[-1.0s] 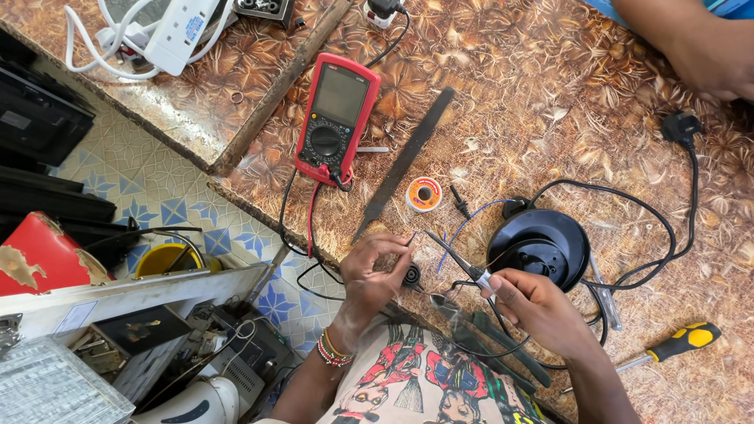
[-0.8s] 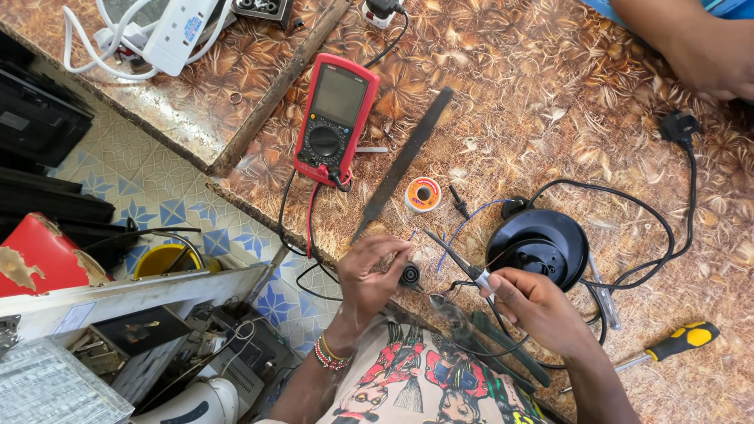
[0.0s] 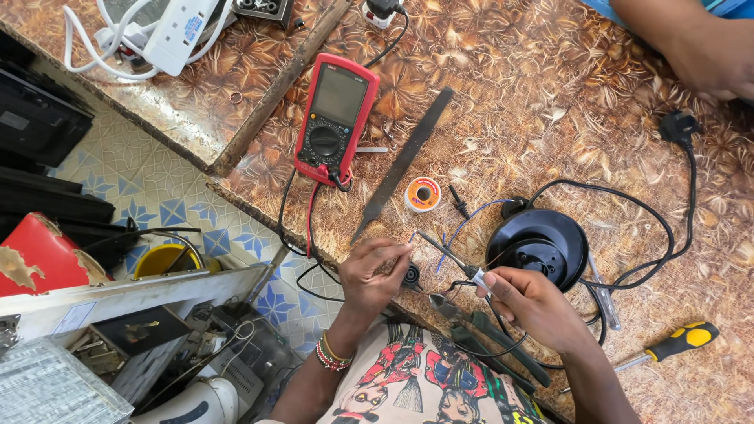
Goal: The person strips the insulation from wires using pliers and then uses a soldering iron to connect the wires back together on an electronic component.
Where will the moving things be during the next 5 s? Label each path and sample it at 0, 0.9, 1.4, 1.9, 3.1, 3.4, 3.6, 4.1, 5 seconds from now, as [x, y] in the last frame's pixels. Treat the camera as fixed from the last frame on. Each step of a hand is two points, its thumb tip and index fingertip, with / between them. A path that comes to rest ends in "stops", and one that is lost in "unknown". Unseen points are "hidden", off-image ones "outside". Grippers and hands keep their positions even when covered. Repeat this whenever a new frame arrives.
soldering iron: [475, 274] [474, 275] [474, 274] [474, 274] [473, 276] [480, 278] [494, 275] [498, 269] [512, 272]
short piece of solder wire: [411, 239] [413, 238] [412, 239] [410, 239] [412, 242] [412, 243] [415, 251] [410, 245] [440, 232]
left hand: [409, 251]/[407, 246] [411, 251]/[408, 244] [410, 251]/[408, 245] [407, 250]/[402, 244] [409, 255]/[407, 248] [410, 255]/[405, 250] [408, 258]/[403, 249] [403, 250]/[399, 244] [432, 242]/[436, 229]
right hand: [488, 275]/[481, 303] [489, 277]/[482, 304] [488, 278]/[482, 304] [488, 277]/[481, 303] [487, 279]/[480, 305] [496, 282]/[485, 308] [511, 285]/[492, 300] [509, 279]/[493, 291] [525, 285]/[509, 298]

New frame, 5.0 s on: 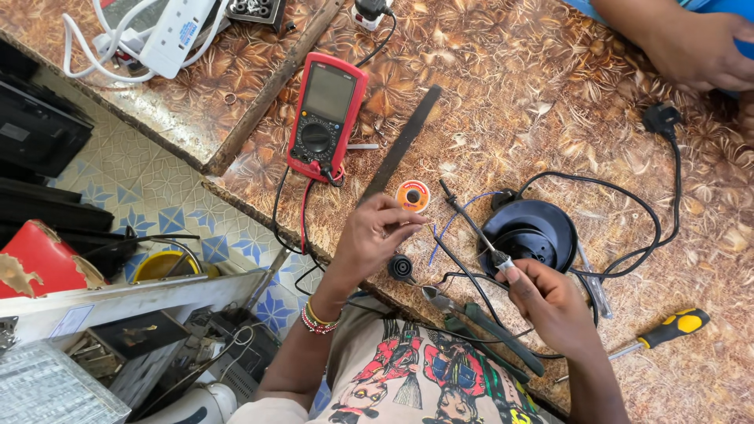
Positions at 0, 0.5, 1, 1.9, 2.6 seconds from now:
right hand: [512, 271]/[498, 285] [500, 279]/[500, 300] [496, 277]/[508, 303] [496, 279]/[506, 302] [497, 283]/[497, 275]

